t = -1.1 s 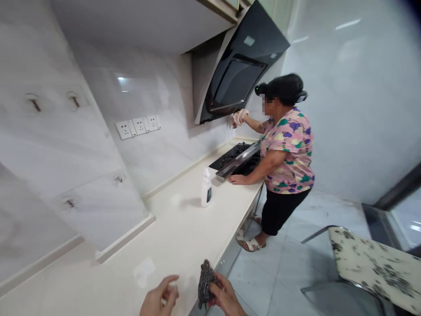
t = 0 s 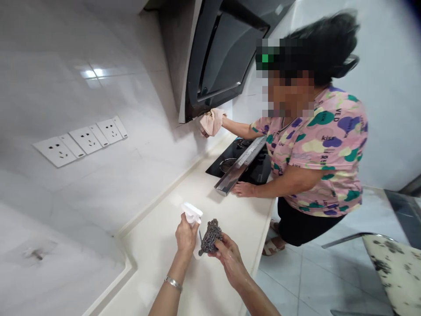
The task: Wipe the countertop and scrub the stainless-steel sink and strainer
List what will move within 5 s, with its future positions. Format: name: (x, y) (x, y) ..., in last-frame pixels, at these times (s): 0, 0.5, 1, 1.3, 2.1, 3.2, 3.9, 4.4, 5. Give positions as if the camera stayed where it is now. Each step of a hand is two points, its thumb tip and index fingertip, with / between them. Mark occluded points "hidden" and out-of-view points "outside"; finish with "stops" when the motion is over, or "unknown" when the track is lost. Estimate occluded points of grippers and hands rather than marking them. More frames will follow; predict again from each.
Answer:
white spray bottle: (193, 223) (165, 271) (152, 285) (152, 282) (152, 277) (157, 284) (157, 284) (154, 294) (149, 293)
steel wool scrubber: (210, 238) (181, 266) (170, 273) (168, 277) (165, 281) outside outside outside outside
left hand: (197, 219)/(190, 216) (167, 258)/(160, 257) (145, 283)/(144, 256) (126, 246)/(139, 237) (151, 256)/(159, 260) outside outside outside/(115, 305) outside/(107, 305)
right hand: (213, 237)/(211, 235) (182, 269)/(182, 260) (171, 274)/(170, 266) (169, 278)/(169, 270) (165, 281)/(165, 273) outside outside/(158, 292) (149, 261)/(153, 280) (145, 270)/(147, 273)

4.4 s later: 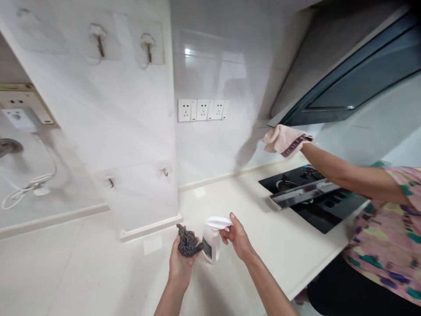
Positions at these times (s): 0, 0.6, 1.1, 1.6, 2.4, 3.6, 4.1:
white spray bottle: (212, 240) (205, 237) (204, 239) (177, 269) (166, 287) hidden hidden
steel wool scrubber: (188, 243) (185, 235) (172, 250) (140, 308) outside hidden hidden
left hand: (181, 235)/(184, 228) (176, 230)/(181, 224) (165, 246)/(169, 238) (132, 298)/(141, 285) outside unknown
right hand: (230, 214)/(224, 229) (224, 219)/(215, 222) (198, 230)/(201, 230) (172, 272)/(169, 269) (142, 303)/(151, 271) unknown

